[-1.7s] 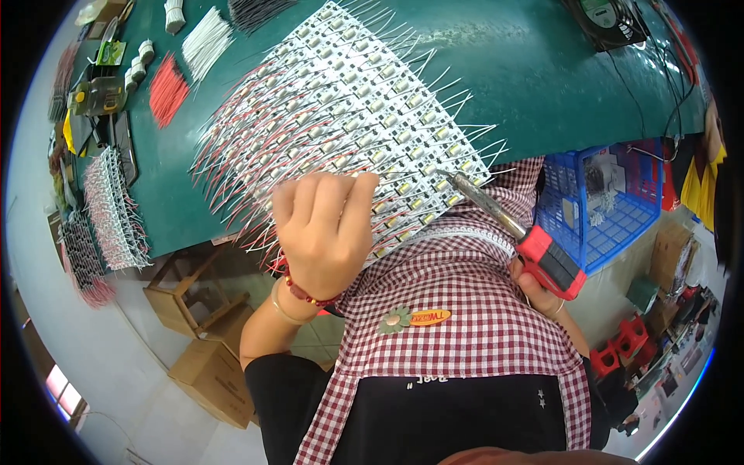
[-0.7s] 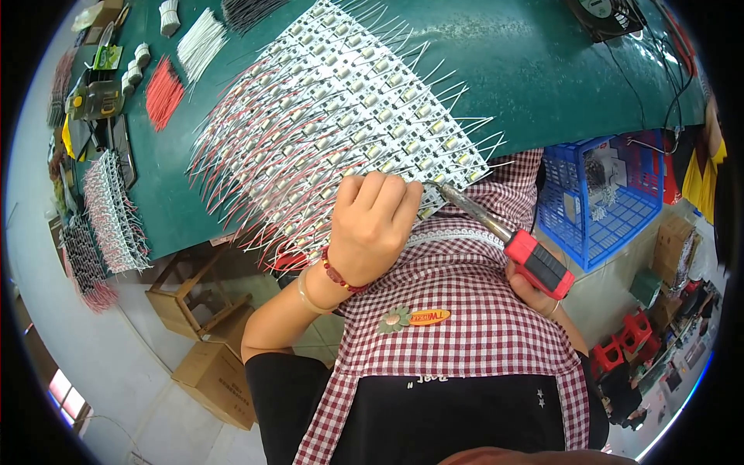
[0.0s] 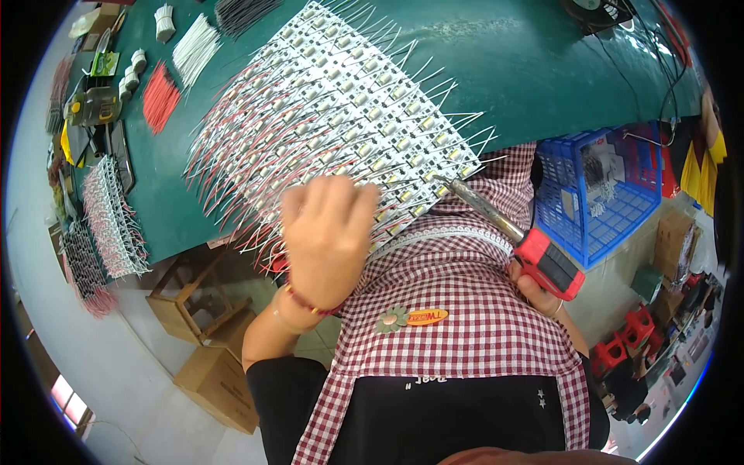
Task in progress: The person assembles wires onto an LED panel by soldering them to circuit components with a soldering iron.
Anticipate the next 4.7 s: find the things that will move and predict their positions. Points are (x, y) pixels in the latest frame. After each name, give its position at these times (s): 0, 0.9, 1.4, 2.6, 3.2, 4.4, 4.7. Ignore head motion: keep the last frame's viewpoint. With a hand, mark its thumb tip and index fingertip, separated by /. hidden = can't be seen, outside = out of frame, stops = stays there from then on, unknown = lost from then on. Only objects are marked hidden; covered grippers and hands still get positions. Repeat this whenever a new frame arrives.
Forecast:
red soldering gun: (543, 259) (536, 266) (535, 266) (602, 68) (635, 51) outside outside
small bunch of white wires: hidden hidden hidden hidden (200, 41) (268, 37) (373, 65)
left hand: (362, 213)/(367, 189) (400, 202)/(416, 196) (399, 201)/(415, 194) (211, 50)/(204, 44) (207, 46)/(202, 40) (256, 46)/(280, 40) (374, 83)/(377, 89)
right hand: (511, 282)/(513, 274) (507, 287)/(511, 276) (509, 287)/(512, 275) (607, 102)/(567, 76) (630, 80)/(593, 51) outside (373, 62)/(394, 29)

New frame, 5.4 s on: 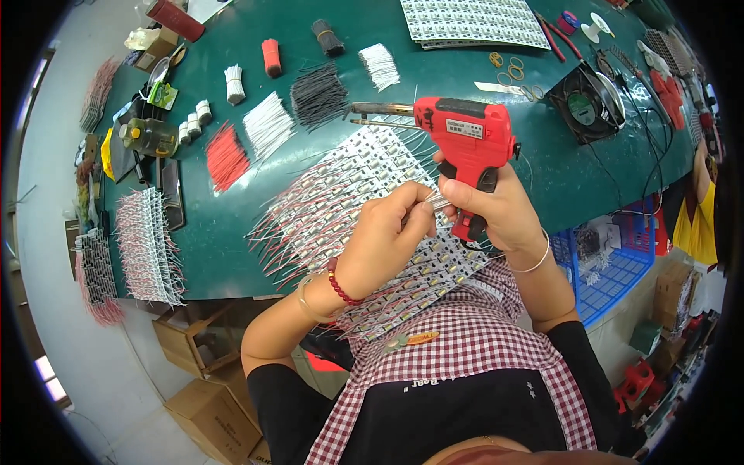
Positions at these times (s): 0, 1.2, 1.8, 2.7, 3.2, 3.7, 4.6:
red soldering gun: (467, 137) (490, 147) (454, 163) (462, 168) (467, 172) (474, 188) (484, 190)
small bunch of white wires: (437, 201) (339, 165) (349, 152) (350, 152) (348, 154) (359, 165) (361, 167)
left hand: (427, 207)/(428, 209) (336, 177)/(338, 166) (338, 171)/(346, 154) (341, 172)/(347, 156) (336, 173)/(341, 156) (347, 185)/(350, 170) (351, 186)/(353, 172)
right hand: (444, 187)/(439, 158) (460, 190)/(462, 159) (435, 197)/(444, 189) (440, 207)/(447, 193) (443, 210)/(450, 194) (456, 222)/(456, 208) (463, 225)/(462, 204)

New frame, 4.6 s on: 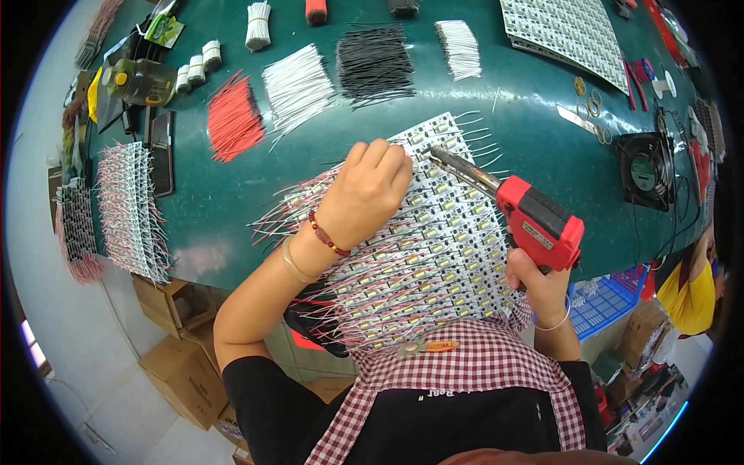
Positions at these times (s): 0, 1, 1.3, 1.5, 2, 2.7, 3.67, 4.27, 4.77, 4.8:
red soldering gun: (538, 221) (529, 242) (542, 241) (544, 243) (541, 256) (530, 262) (542, 274) (535, 278) stops
small bunch of white wires: (412, 159) (422, 176) (422, 174) (423, 175) (432, 192) (429, 191) (433, 204) stops
left hand: (395, 179)/(400, 164) (402, 196)/(416, 178) (403, 195)/(416, 178) (404, 196)/(417, 178) (410, 214)/(428, 194) (409, 212)/(425, 192) (413, 224)/(428, 206) stops
right hand: (510, 252)/(510, 226) (498, 277)/(507, 254) (505, 275)/(512, 255) (508, 275)/(515, 259) (516, 284)/(516, 264) (498, 293)/(504, 275) (512, 300)/(516, 278) (502, 305)/(506, 288) (506, 299)/(509, 289) (506, 299)/(509, 289)

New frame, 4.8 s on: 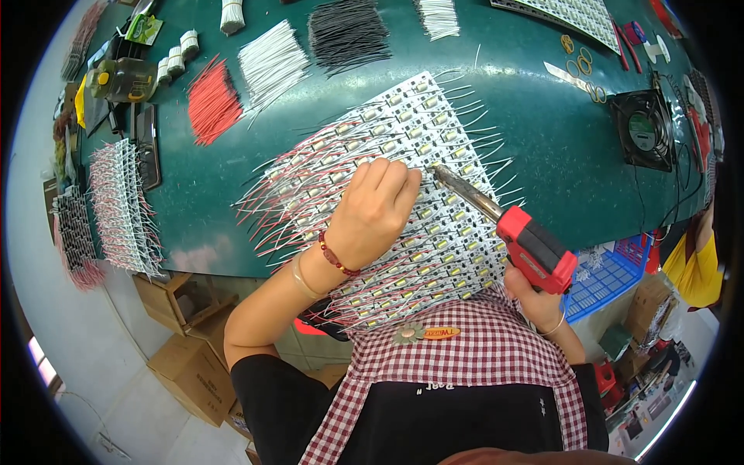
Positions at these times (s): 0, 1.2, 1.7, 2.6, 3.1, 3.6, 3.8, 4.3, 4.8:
red soldering gun: (534, 246) (538, 257) (540, 260) (537, 259) (563, 249) (531, 259) (533, 275) (538, 251) (537, 242)
small bunch of white wires: (421, 171) (429, 184) (425, 183) (428, 185) (445, 225) (487, 277) (488, 279) (490, 272) (491, 261)
left hand: (399, 194)/(416, 172) (407, 208)/(425, 185) (405, 203)/(421, 186) (408, 206)/(423, 186) (416, 230)/(434, 216) (475, 285)/(473, 283) (478, 285)/(474, 282) (478, 277)/(475, 273) (478, 268)/(475, 263)
right hand: (505, 270)/(508, 260) (505, 287)/(507, 266) (505, 290)/(505, 268) (501, 289)/(502, 266) (517, 283)/(523, 242) (477, 288)/(490, 253) (482, 289)/(497, 255) (488, 279)/(494, 263) (487, 269)/(496, 252)

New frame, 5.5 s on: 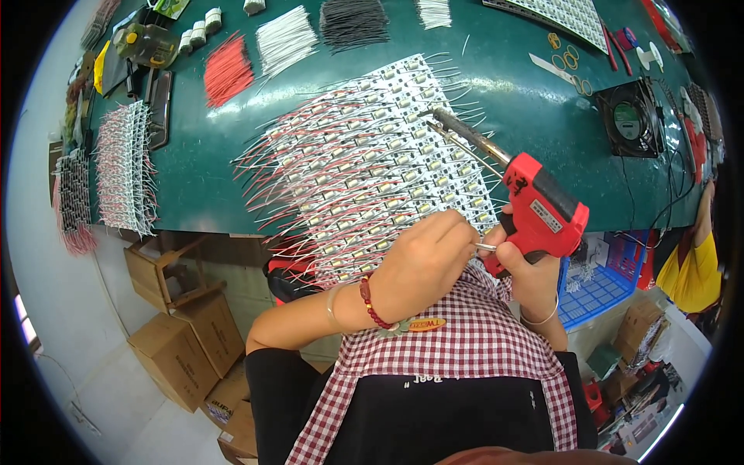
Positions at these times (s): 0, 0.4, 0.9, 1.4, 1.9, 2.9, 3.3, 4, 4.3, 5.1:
red soldering gun: (542, 209) (562, 211) (532, 230) (526, 237) (528, 236) (539, 251) (531, 258) (531, 257) (531, 256) (540, 265)
small bunch of white wires: (484, 246) (441, 204) (415, 158) (418, 160) (419, 158) (428, 173) (426, 173) (426, 172) (419, 170) (402, 164)
left hand: (467, 245)/(471, 242) (430, 206)/(433, 201) (393, 172)/(411, 158) (395, 175)/(412, 161) (395, 173)/(413, 161) (402, 192)/(419, 173) stops
right hand: (496, 244)/(497, 222) (527, 242)/(522, 203) (500, 260)/(506, 240) (495, 265)/(501, 244) (498, 261)/(506, 238) (506, 274)/(510, 247) (499, 279)/(501, 265) (492, 284)/(496, 266) (497, 276)/(502, 258) (502, 287)/(508, 263)

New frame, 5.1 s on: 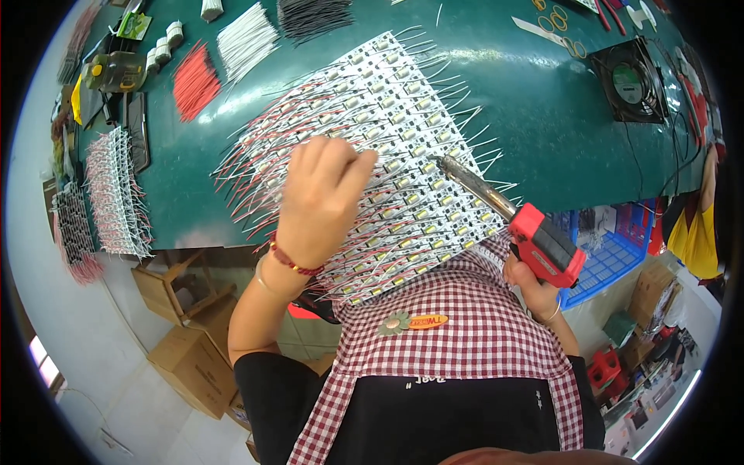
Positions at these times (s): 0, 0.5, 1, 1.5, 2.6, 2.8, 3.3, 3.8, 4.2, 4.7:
red soldering gun: (544, 243) (546, 245) (532, 249) (534, 256) (527, 259) (523, 261) (530, 264) (536, 265) (523, 271) (519, 274)
small bunch of white wires: (380, 153) (393, 167) (414, 173) (415, 175) (413, 183) (413, 184) (413, 183) (383, 209) (417, 197) (418, 198)
left hand: (352, 177)/(375, 159) (364, 189)/(383, 162) (387, 194)/(409, 176) (396, 197)/(412, 177) (390, 206)/(409, 184) (392, 206)/(410, 185) (394, 205)/(408, 186) (360, 233)/(369, 206) (392, 218)/(412, 199) (396, 219)/(413, 199)
right hand: (506, 269)/(510, 242) (509, 271)/(510, 259) (495, 278)/(497, 266) (496, 278)/(498, 267) (490, 285)/(494, 272) (488, 285)/(492, 272) (494, 289)/(496, 277) (497, 289)/(498, 278) (490, 295)/(493, 287) (488, 293)/(493, 284)

